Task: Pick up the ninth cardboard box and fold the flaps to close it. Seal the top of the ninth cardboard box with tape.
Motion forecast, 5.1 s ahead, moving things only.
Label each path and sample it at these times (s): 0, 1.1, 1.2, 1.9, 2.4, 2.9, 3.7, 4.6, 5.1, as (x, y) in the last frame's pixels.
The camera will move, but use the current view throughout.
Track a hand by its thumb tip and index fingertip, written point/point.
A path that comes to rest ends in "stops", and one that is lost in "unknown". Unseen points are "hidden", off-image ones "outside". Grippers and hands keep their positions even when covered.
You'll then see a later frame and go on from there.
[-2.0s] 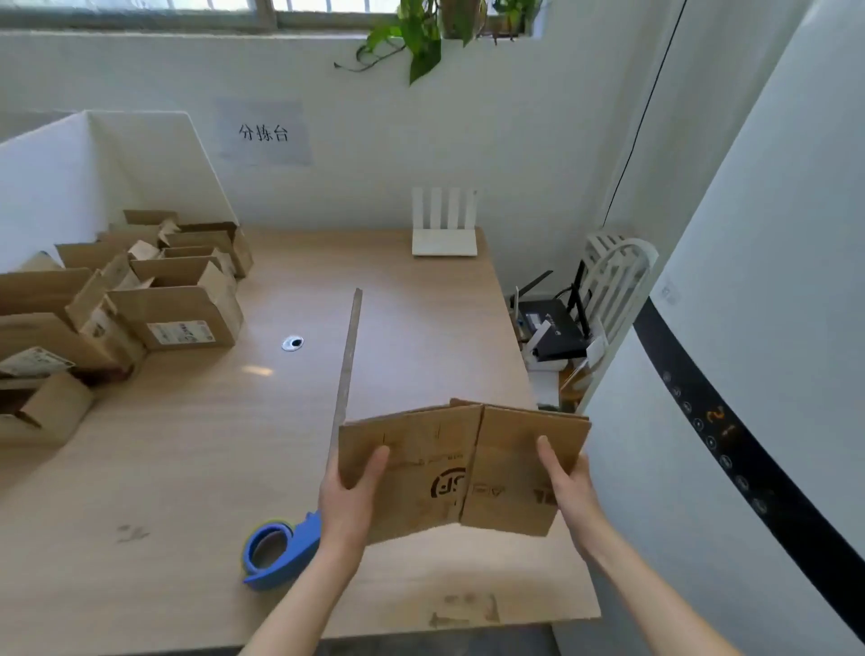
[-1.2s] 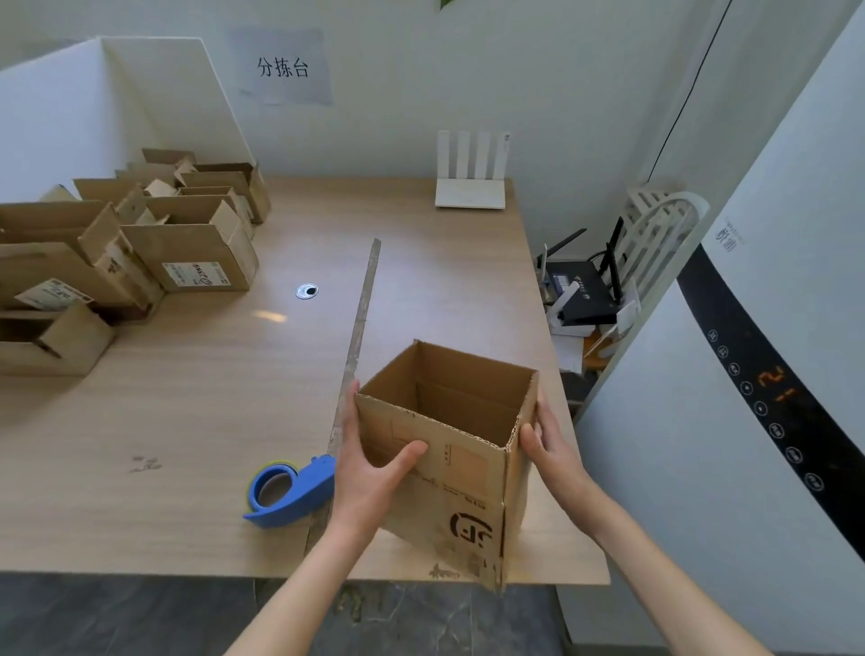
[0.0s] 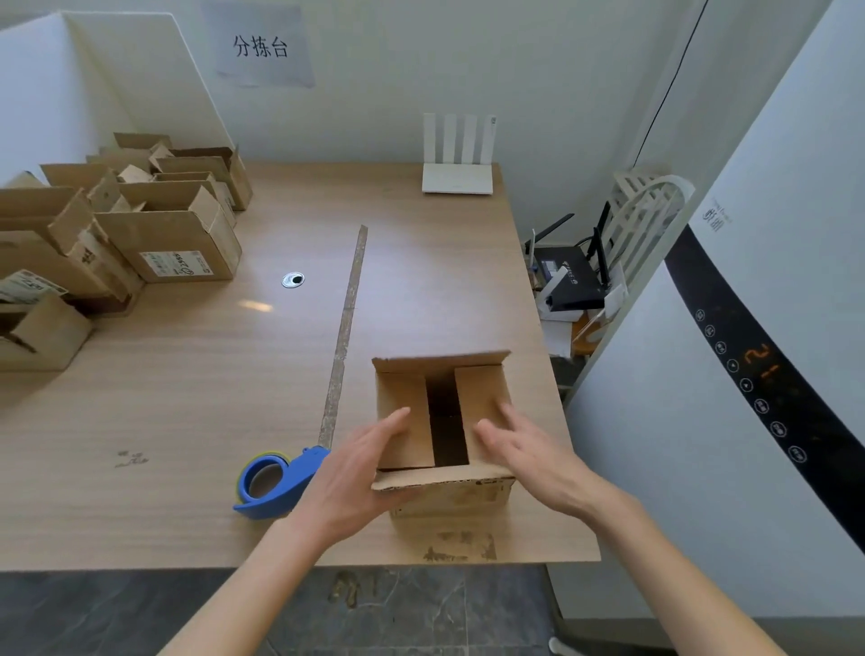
small brown cardboard box: (443, 436) (425, 443) (426, 443) (423, 436) (419, 445) (427, 454) (431, 445) stops
blue tape dispenser: (280, 483) (280, 483) (280, 483) (280, 483) (293, 463) (401, 407) (398, 398) (415, 400) (413, 403)
left hand: (423, 487)/(413, 412) (414, 440)/(401, 392) (406, 431)/(396, 392) (407, 427)/(391, 392) (303, 465)/(285, 434) (430, 391)/(419, 382) (426, 390)/(422, 378) (444, 394)/(434, 378) (445, 397)/(432, 381)
right hand: (475, 422)/(473, 406) (450, 435)/(461, 383) (450, 435)/(460, 387) (447, 426)/(453, 390) (441, 433)/(451, 396) (451, 437)/(443, 411) (445, 407)/(444, 409) (491, 429)/(490, 433) (459, 416)/(478, 420)

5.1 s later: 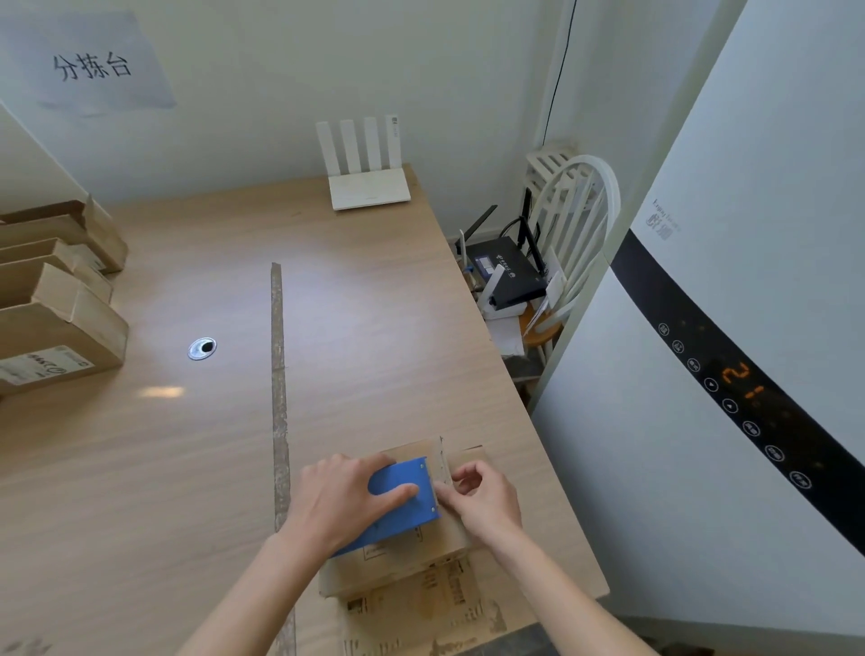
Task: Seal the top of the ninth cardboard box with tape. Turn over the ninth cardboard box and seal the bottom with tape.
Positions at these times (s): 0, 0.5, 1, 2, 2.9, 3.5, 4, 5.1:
small brown cardboard box: (403, 545) (386, 539) (385, 541) (407, 544) (379, 523) (372, 535) (391, 541) (391, 541)
blue tape dispenser: (378, 505) (240, 556) (246, 545) (237, 585) (234, 555) (248, 524) (297, 514) (327, 513)
left hand: (413, 483)/(393, 455) (281, 525)/(260, 519) (268, 535)/(255, 518) (350, 494)/(343, 465) (268, 548)/(238, 523) (269, 540)/(263, 475) (318, 524)/(317, 455) (356, 547)/(342, 465)
right hand: (432, 485)/(454, 480) (432, 486)/(452, 476) (430, 483)/(446, 450) (449, 513)/(452, 451) (365, 556)/(378, 501) (357, 499)/(358, 456) (353, 466)/(337, 470) (332, 484)/(350, 476)

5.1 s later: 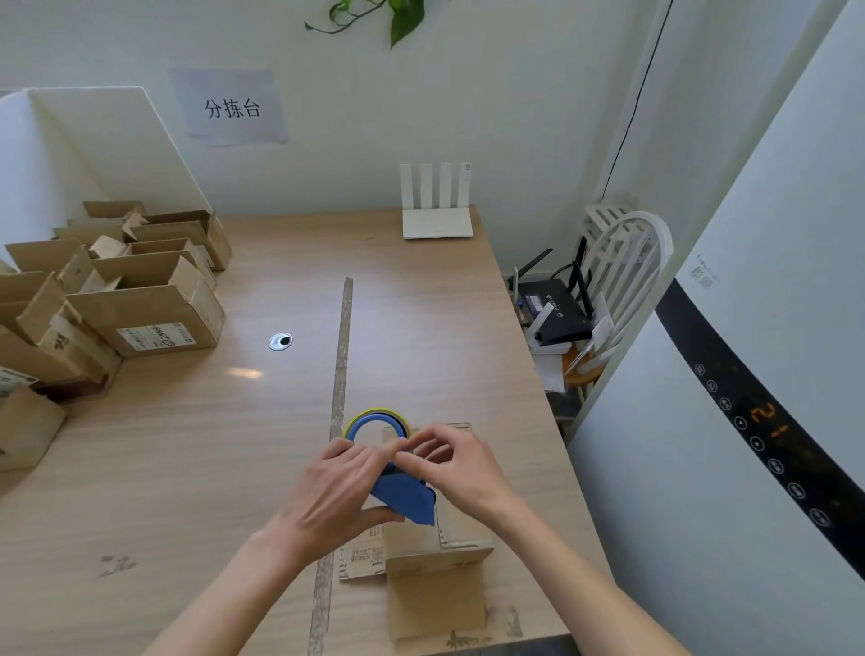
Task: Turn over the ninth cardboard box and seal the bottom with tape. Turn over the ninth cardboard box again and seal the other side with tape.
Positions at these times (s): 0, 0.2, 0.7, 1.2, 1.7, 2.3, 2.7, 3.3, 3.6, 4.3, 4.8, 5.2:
small brown cardboard box: (435, 527) (435, 527) (435, 527) (435, 527) (435, 527) (435, 527) (425, 498) (420, 500) (421, 501) (420, 497) (457, 500) (443, 482)
blue tape dispenser: (389, 473) (381, 467) (384, 465) (373, 482) (336, 535) (331, 557) (342, 557) (341, 566) (333, 553) (264, 545) (252, 542) (252, 542)
left hand: (406, 511)/(401, 442) (399, 503)/(395, 433) (403, 497)/(392, 439) (381, 493)/(367, 460) (358, 522)/(338, 517) (356, 544)/(331, 536) (367, 544)/(345, 544) (373, 543)/(323, 559) (373, 526)/(337, 537) (278, 587)/(256, 557) (439, 532)/(432, 479) (448, 536)/(428, 493)
right hand: (396, 452)/(408, 451) (410, 453)/(424, 459) (419, 460)/(421, 448) (460, 474)/(464, 464) (526, 530)/(529, 515) (488, 539)/(486, 518) (410, 520)/(461, 460) (402, 529)/(454, 466) (399, 526)/(454, 465) (411, 546)/(453, 464) (490, 511)/(473, 463) (445, 495)/(440, 457)

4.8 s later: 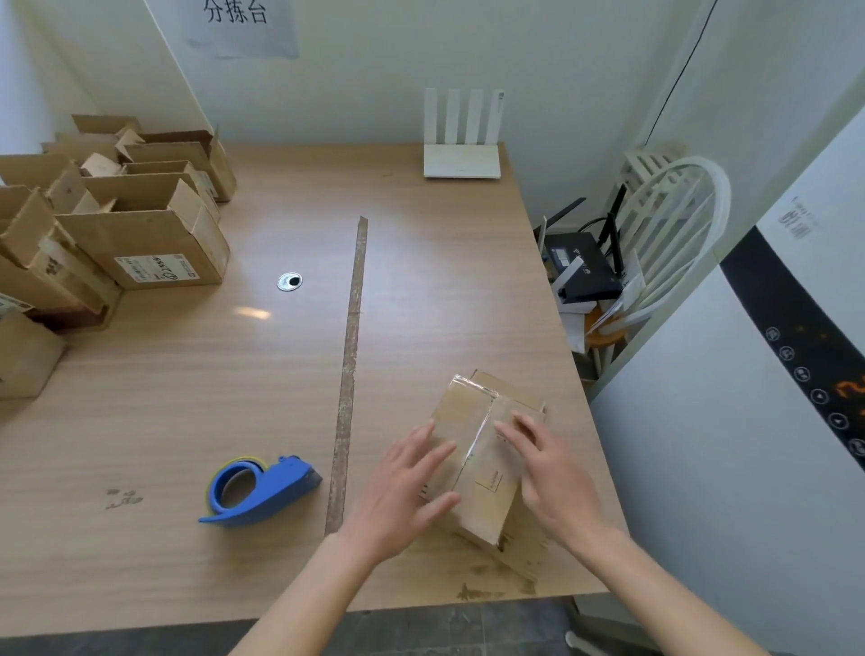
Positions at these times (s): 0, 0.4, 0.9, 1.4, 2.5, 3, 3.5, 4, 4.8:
small brown cardboard box: (481, 460) (466, 440) (443, 440) (440, 439) (448, 439) stops
blue tape dispenser: (261, 491) (261, 491) (261, 491) (285, 476) (350, 446) (357, 448) (369, 442) (368, 444) (385, 436)
left hand: (460, 491)/(453, 435) (467, 495)/(446, 449) (361, 475)/(326, 434) (286, 492)/(272, 472) (350, 476)/(360, 429) (358, 477)/(368, 430) (364, 470)/(376, 427) (362, 465)/(368, 428) (375, 459)/(382, 418)
right hand: (511, 472)/(496, 421) (464, 452)/(461, 412) (467, 444)/(460, 408) (453, 459)/(445, 417) (371, 416)/(370, 412) (389, 421)/(408, 430) (395, 418)/(402, 428) (412, 436)/(417, 440) (443, 439)/(455, 437)

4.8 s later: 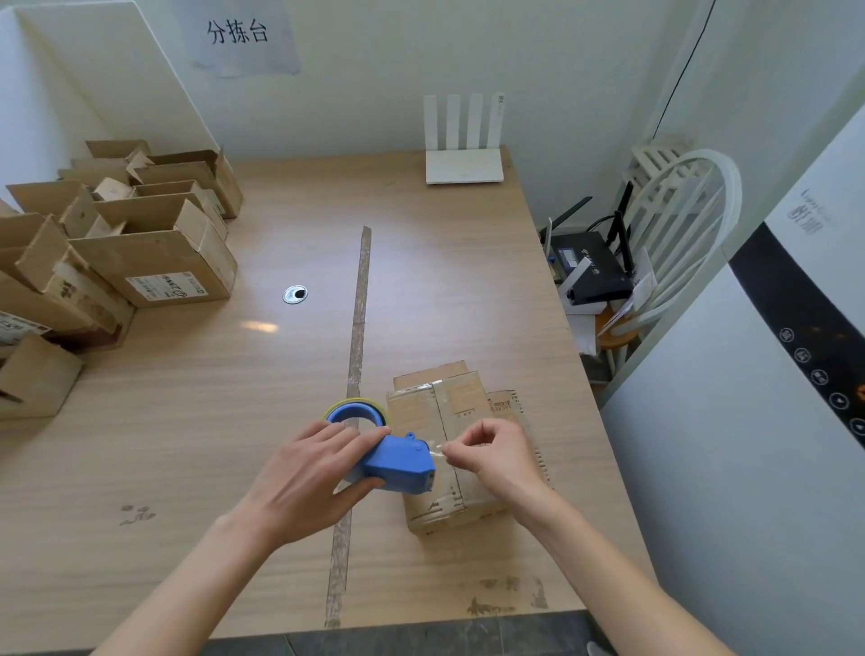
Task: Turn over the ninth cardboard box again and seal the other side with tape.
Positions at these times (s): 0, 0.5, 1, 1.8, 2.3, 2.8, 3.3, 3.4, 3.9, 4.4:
blue tape dispenser: (383, 452) (358, 494) (342, 539) (342, 549) (363, 542) (368, 541) (355, 550) (366, 544) (370, 530) (358, 546)
left hand: (376, 474)/(383, 431) (380, 487)/(357, 461) (363, 519)/(345, 513) (363, 521)/(339, 532) (384, 516)/(363, 532) (389, 518)/(372, 524) (384, 527)/(335, 538) (393, 521)/(342, 537) (405, 490)/(376, 501) (382, 521)/(337, 537)
right hand: (446, 452)/(457, 449) (489, 466)/(498, 451) (519, 478)/(518, 464) (549, 489)/(551, 468) (459, 465)/(505, 420) (417, 474)/(449, 415) (418, 477)/(449, 417) (417, 479)/(449, 419) (406, 491)/(459, 415) (406, 510)/(461, 425)

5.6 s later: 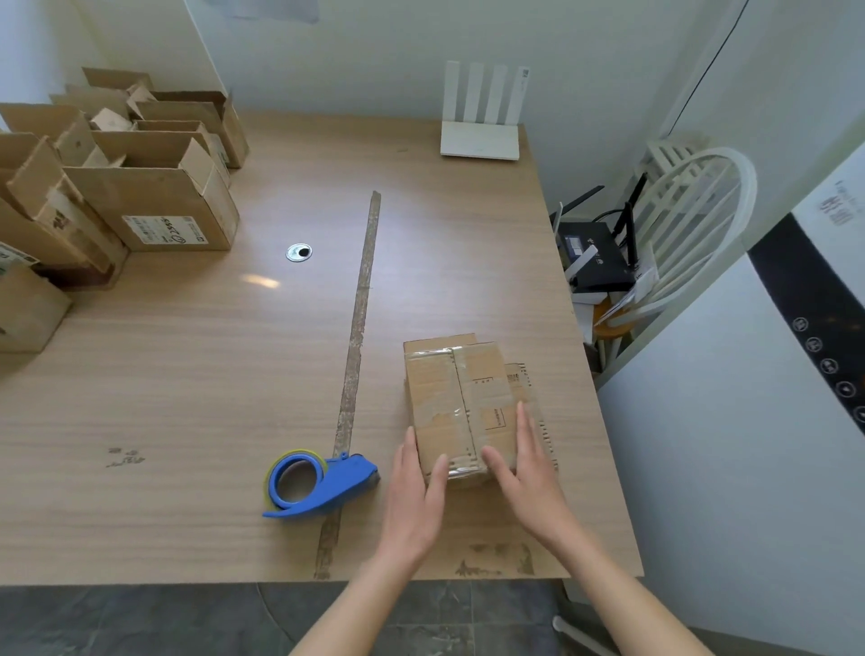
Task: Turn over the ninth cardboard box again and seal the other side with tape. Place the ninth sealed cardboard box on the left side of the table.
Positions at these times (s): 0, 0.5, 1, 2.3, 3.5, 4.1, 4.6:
small brown cardboard box: (465, 408) (466, 408) (518, 248) outside (136, 243) (130, 230) (129, 222)
left hand: (443, 452)/(410, 419) (444, 422)/(408, 404) (441, 299)/(447, 264) outside (120, 281)/(127, 236) (83, 286)/(107, 274) (68, 215)/(52, 242)
right hand: (482, 444)/(521, 394) (494, 426)/(504, 402) (558, 247)/(568, 247) outside (136, 264)/(176, 206) (179, 228)/(164, 211) (217, 253)/(210, 235)

